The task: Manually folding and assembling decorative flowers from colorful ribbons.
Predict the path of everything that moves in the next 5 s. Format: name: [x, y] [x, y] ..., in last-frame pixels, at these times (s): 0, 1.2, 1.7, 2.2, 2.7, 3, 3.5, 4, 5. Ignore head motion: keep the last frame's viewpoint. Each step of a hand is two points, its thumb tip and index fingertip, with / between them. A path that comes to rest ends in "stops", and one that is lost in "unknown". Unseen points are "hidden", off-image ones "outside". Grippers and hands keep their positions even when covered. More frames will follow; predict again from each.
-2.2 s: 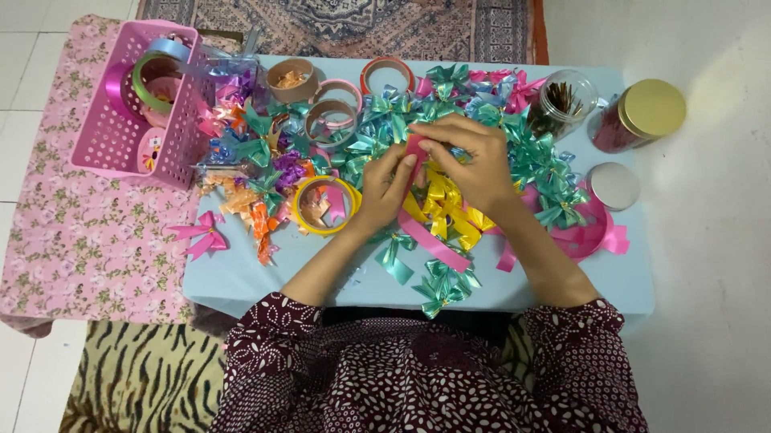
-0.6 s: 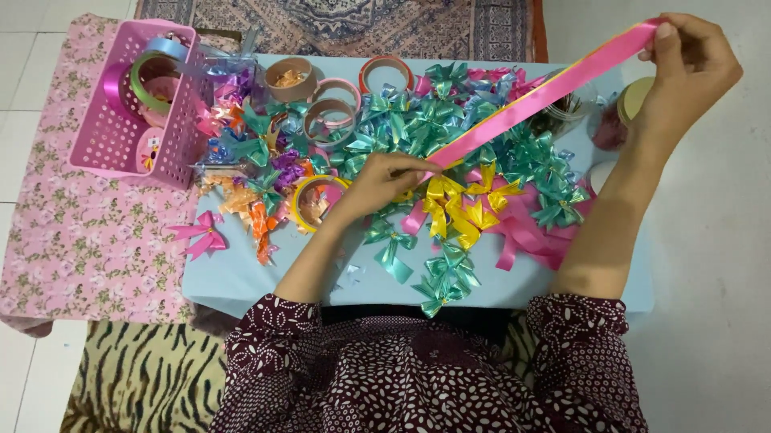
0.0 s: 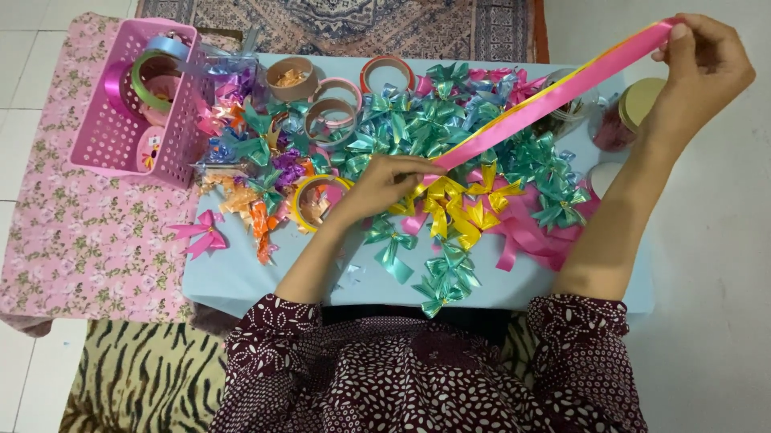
pink ribbon strip: [548, 99] [478, 140] [479, 124] [476, 124] [470, 123] [453, 128] [436, 126] [451, 130] [459, 133]
yellow ribbon strip: [542, 88] [523, 120] [526, 111] [526, 110] [522, 109] [498, 113] [490, 111] [489, 118] [489, 121]
orange-handled scissors: hidden hidden [438, 208] [438, 206] [446, 212] [464, 219] [465, 210] [463, 209] [455, 205]
left hand: [413, 182]/[442, 171] [411, 176]/[438, 164] [414, 179]/[440, 165] [417, 182]/[443, 167] [415, 179]/[439, 160] [413, 176]/[437, 159] [410, 166]/[429, 144] [415, 179]/[439, 155] [419, 188]/[447, 164]
right hand: [677, 24]/[680, 19] [431, 239]/[433, 239] [449, 213]/[452, 206] [454, 201]/[452, 192] [461, 207]/[452, 198] [480, 231]/[467, 209] [493, 220]/[467, 200] [476, 221]/[458, 193] [470, 222]/[452, 194]

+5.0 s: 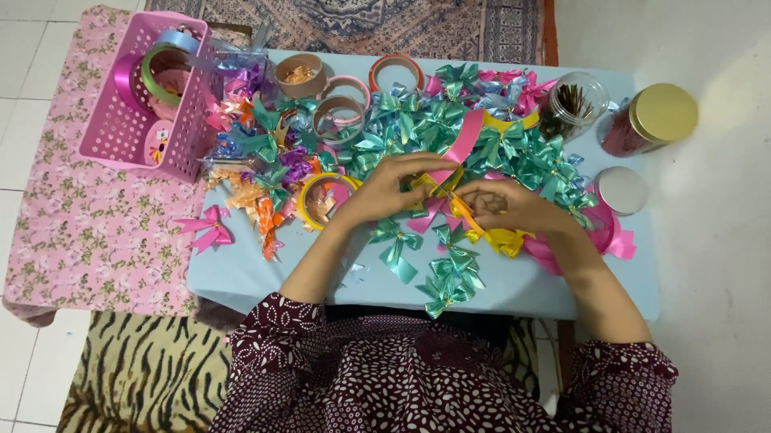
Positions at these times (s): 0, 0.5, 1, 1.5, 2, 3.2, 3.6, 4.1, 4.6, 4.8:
pink ribbon strip: [467, 135] [467, 135] [469, 134] [467, 135] [506, 142] [577, 163] [551, 173] [502, 163] [486, 179] [459, 219]
yellow ribbon strip: [498, 124] [498, 124] [499, 124] [497, 124] [497, 120] [596, 154] [583, 123] [478, 138] [460, 121] [462, 123]
orange-handled scissors: [461, 207] [461, 207] [461, 207] [462, 215] [471, 219] stops
left hand: [426, 190]/[455, 166] [426, 188]/[453, 166] [426, 190]/[454, 167] [429, 190]/[454, 167] [430, 205]/[459, 194] [416, 193]/[452, 155] [412, 172]/[430, 141] [476, 179]/[483, 137] [469, 141]/[456, 146] [475, 143]/[465, 146]
right hand: [475, 225]/[457, 196] [474, 222]/[459, 198] [476, 219]/[462, 199] [480, 217]/[466, 204] [526, 128]/[507, 124] [705, 71]/[702, 68] [627, 90]/[655, 72] [487, 135]/[504, 116] [494, 108]/[482, 107] [484, 124]/[473, 111]

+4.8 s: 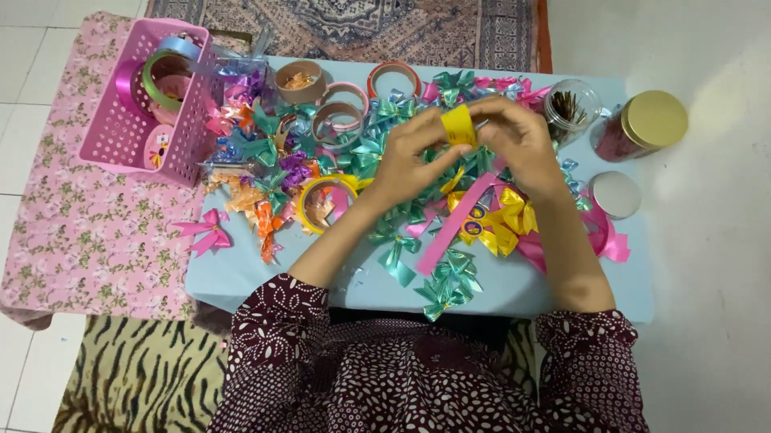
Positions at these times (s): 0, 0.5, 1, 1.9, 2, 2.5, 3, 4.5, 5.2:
yellow ribbon strip: [458, 126] [441, 137] [443, 145] [460, 127] [462, 127] [444, 115] [453, 172] [437, 164] [449, 149]
left hand: [471, 146]/[461, 148] [419, 123]/[435, 123] [426, 123]/[448, 124] [452, 103]/[470, 128] [454, 106]/[468, 140] [428, 104]/[442, 125] [436, 127]/[467, 134] [461, 172]/[456, 196] [450, 147]/[460, 159]
right hand: [479, 127]/[469, 115] [464, 151]/[456, 139] [423, 190]/[426, 167] [434, 153]/[445, 152] [433, 154]/[445, 154] [487, 108]/[457, 108] [472, 147]/[473, 123] [443, 156]/[431, 146] [454, 137]/[447, 125]

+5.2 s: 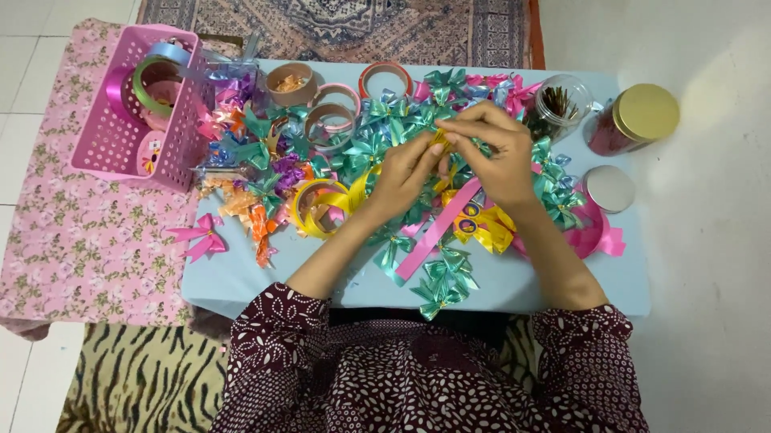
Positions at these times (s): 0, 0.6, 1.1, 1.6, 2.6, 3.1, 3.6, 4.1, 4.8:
yellow ribbon strip: [442, 147] [452, 147] [499, 122] [522, 110] [522, 122] [523, 108] [524, 108] [469, 137] [471, 133]
left hand: [443, 145]/[454, 156] [448, 160]/[457, 168] [433, 180]/[441, 186] [417, 173]/[431, 157] [409, 196]/[432, 191] [403, 185]/[421, 174] [405, 186]/[426, 175] [407, 187]/[428, 177] [412, 180]/[429, 171]
right hand: [448, 135]/[440, 123] [474, 117]/[469, 114] [580, 58]/[583, 50] [628, 46]/[624, 38] [630, 46]/[628, 39] [633, 39]/[631, 35] [638, 40]/[637, 34] [534, 118]/[531, 112] [464, 221]/[460, 202]

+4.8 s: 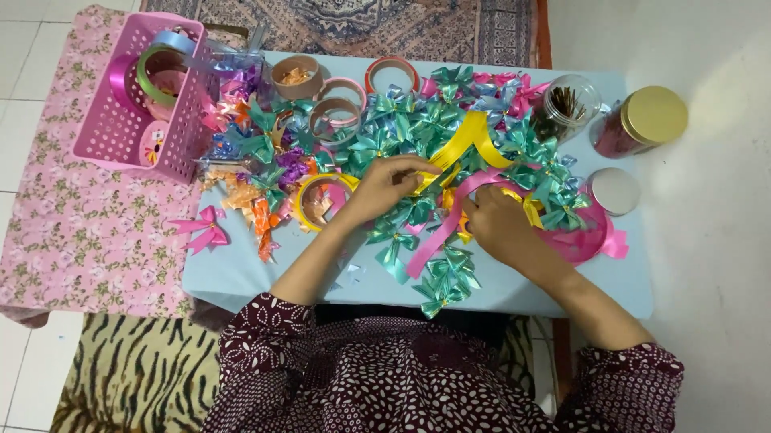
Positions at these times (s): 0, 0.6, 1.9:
orange-handled scissors: [465, 213] [509, 202] [463, 210]
left hand: [419, 179]/[437, 170] [418, 173]/[437, 164] [424, 199]/[448, 170]
right hand: [469, 221]/[466, 202] [541, 213]/[530, 198] [483, 230]/[457, 210]

